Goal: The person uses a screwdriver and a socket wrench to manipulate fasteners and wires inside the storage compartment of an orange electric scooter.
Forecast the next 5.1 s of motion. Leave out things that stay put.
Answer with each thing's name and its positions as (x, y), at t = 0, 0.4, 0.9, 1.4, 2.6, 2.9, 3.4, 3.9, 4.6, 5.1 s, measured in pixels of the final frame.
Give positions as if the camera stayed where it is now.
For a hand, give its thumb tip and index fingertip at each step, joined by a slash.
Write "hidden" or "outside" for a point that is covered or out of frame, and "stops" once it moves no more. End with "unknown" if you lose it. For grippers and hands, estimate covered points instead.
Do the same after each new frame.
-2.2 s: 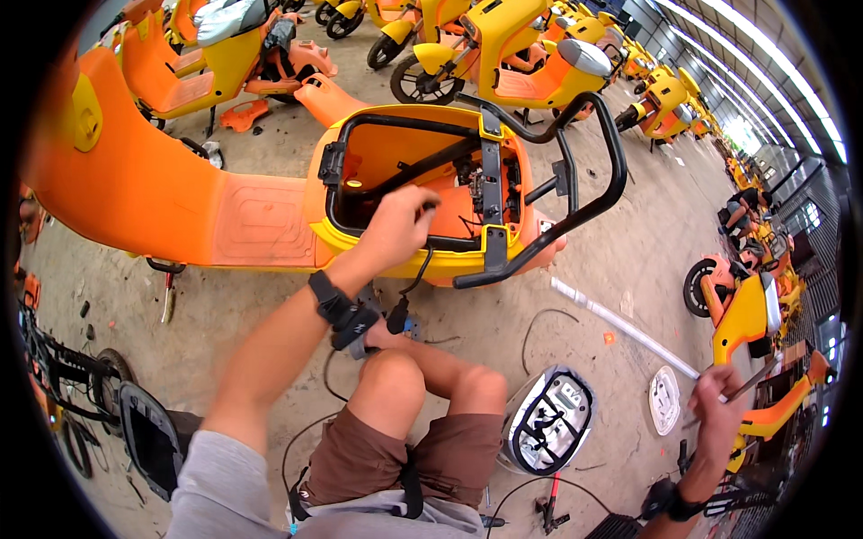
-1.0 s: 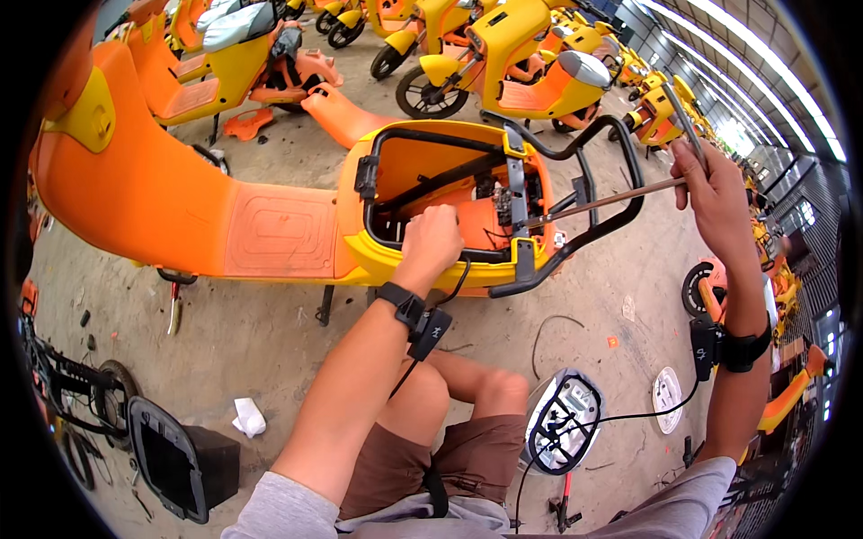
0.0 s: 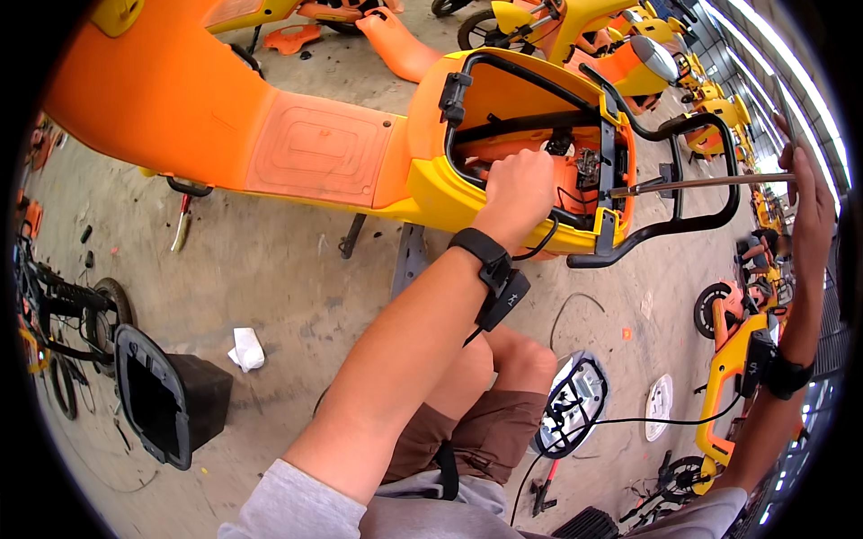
metal T-handle socket wrench: (715, 182) (716, 188) (712, 184) (709, 181) (722, 161) (702, 149) (717, 170) (746, 186) (734, 195) (743, 201)
left hand: (533, 185)/(531, 182) (537, 192)/(537, 192) (546, 212)/(545, 211) (542, 211)/(538, 209) (532, 189)/(521, 186) stops

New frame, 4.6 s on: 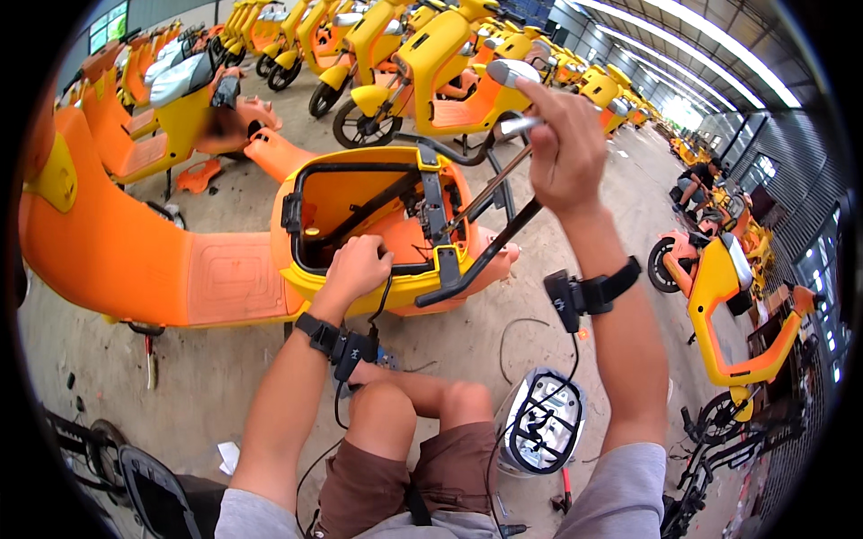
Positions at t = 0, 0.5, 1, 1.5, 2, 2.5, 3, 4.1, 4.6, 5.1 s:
metal T-handle socket wrench: (495, 182) (510, 180) (518, 178) (510, 168) (495, 160) (477, 168) (484, 164) (501, 166) (507, 162) (494, 169)
right hand: (529, 118)/(529, 87) (501, 92)/(486, 138) (560, 96)/(545, 79) (553, 104)/(527, 114) (539, 84)/(504, 77) (474, 85)/(500, 94) (470, 80)/(507, 122) (532, 79)/(513, 103) (546, 88)/(520, 87) (551, 62)/(526, 71)

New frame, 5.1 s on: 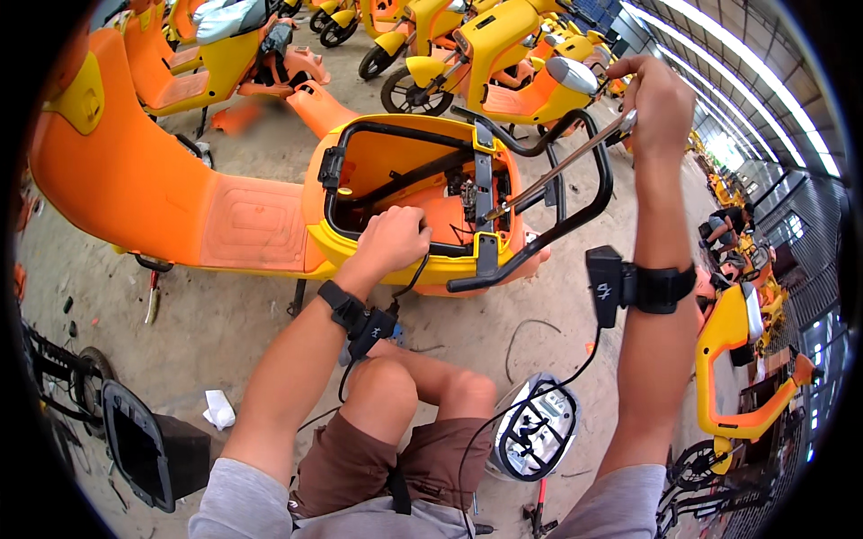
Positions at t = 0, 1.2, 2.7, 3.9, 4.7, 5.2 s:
metal T-handle socket wrench: (564, 164) (586, 170) (576, 167) (556, 179) (564, 178) (558, 160)
right hand: (645, 70)/(615, 73) (634, 91)/(600, 123) (648, 118)/(604, 96) (583, 82)/(610, 117) (632, 83)/(608, 109) (609, 58)/(571, 59)

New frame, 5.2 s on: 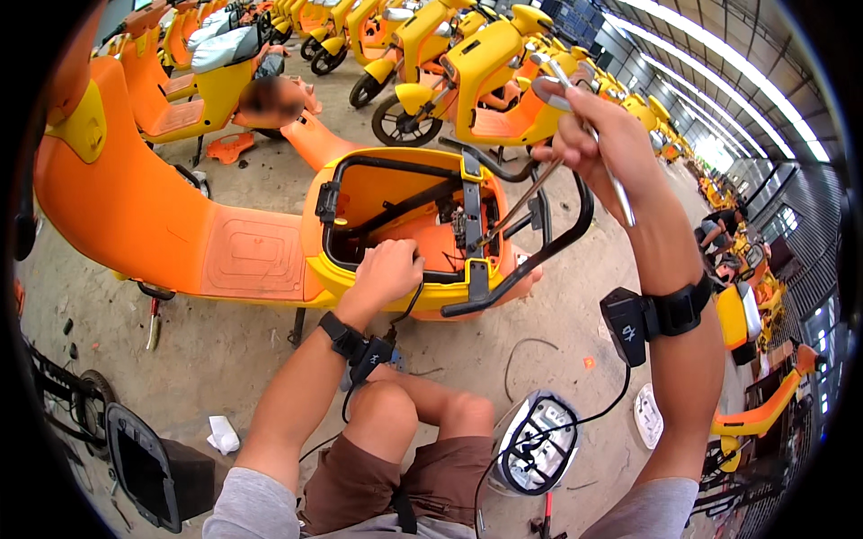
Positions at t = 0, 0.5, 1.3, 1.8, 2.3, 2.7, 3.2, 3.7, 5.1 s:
metal T-handle socket wrench: (534, 189) (537, 186) (541, 204) (537, 216) (620, 286) (542, 422) (495, 407) stops
left hand: (419, 260)/(410, 261) (415, 258)/(407, 259) (418, 262)/(408, 262) (414, 258)/(407, 258) (414, 255)/(408, 250) (411, 252)/(410, 247) (446, 187)/(446, 180) (455, 187)/(462, 181) (454, 190)/(460, 185)
right hand: (578, 87)/(543, 90) (589, 105)/(585, 82) (613, 108)/(590, 124) (555, 132)/(580, 154) (736, 270)/(715, 268) (568, 415)/(572, 415) (492, 411)/(497, 419) stops

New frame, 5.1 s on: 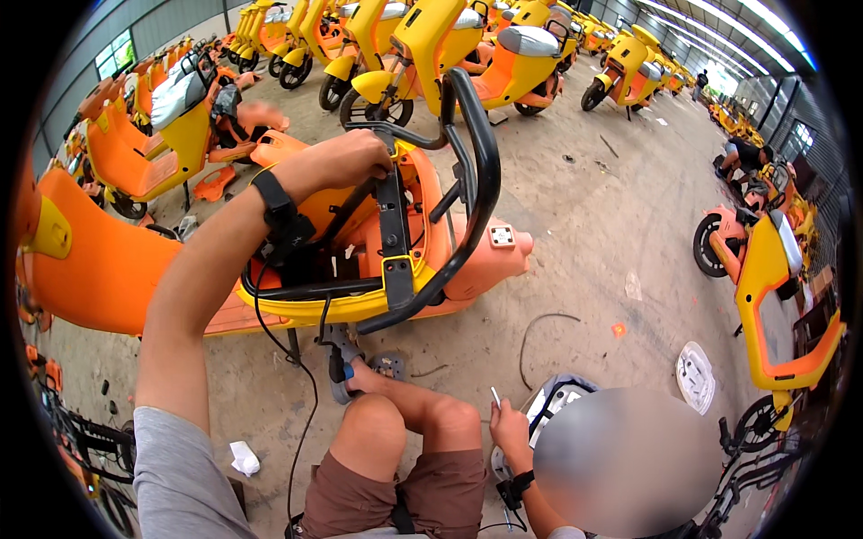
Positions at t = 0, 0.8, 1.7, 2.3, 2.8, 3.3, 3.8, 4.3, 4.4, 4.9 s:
metal T-handle socket wrench: (496, 399) (494, 396) (497, 396) (497, 397) (502, 396) (503, 396) (504, 396) (503, 398) (505, 402) (579, 365)
left hand: (378, 177)/(386, 170) (381, 173)/(384, 165) (392, 171)/(379, 166) (384, 172)/(385, 162) (385, 173)/(378, 162) (386, 174)/(380, 159) (387, 172)/(385, 159) (386, 174)/(386, 163) (395, 176)/(389, 162) (356, 228)/(364, 219)
right hand: (493, 406)/(500, 412) (491, 402)/(499, 408) (494, 402)/(500, 409) (494, 403)/(501, 410) (499, 402)/(506, 410) (499, 401)/(506, 410) (499, 401)/(507, 409) (499, 403)/(506, 412) (502, 405)/(510, 414) (667, 351)/(651, 356)

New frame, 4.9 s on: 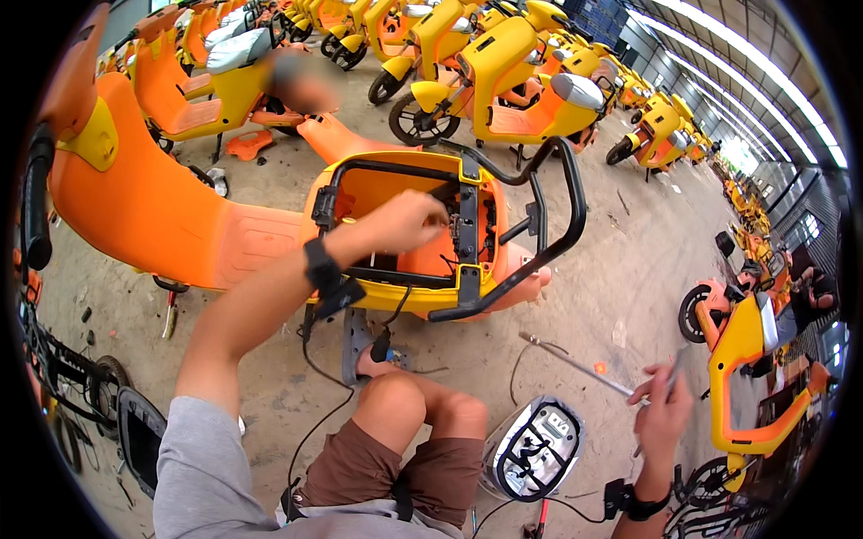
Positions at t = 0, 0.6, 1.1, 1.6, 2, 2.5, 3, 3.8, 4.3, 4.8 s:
metal T-handle socket wrench: (593, 373) (552, 179) (538, 146) (524, 124) (543, 125) (532, 138) (520, 134) (531, 131) (520, 132) (516, 122)
left hand: (436, 231)/(442, 225) (417, 274)/(387, 277) (424, 278)/(387, 282) (425, 277)/(389, 282) (424, 279)/(386, 284) (424, 278)/(387, 282) (422, 275)/(388, 281) (376, 270)/(375, 252) (156, 475)/(143, 464) (364, 240)/(352, 241)
right hand: (657, 371)/(645, 375) (617, 135)/(613, 152) (575, 83)/(581, 106) (555, 62)/(560, 73) (578, 59)/(585, 77) (564, 69)/(571, 86) (550, 61)/(569, 61) (539, 36)/(548, 62) (536, 43)/(549, 49) (539, 44)/(533, 67)

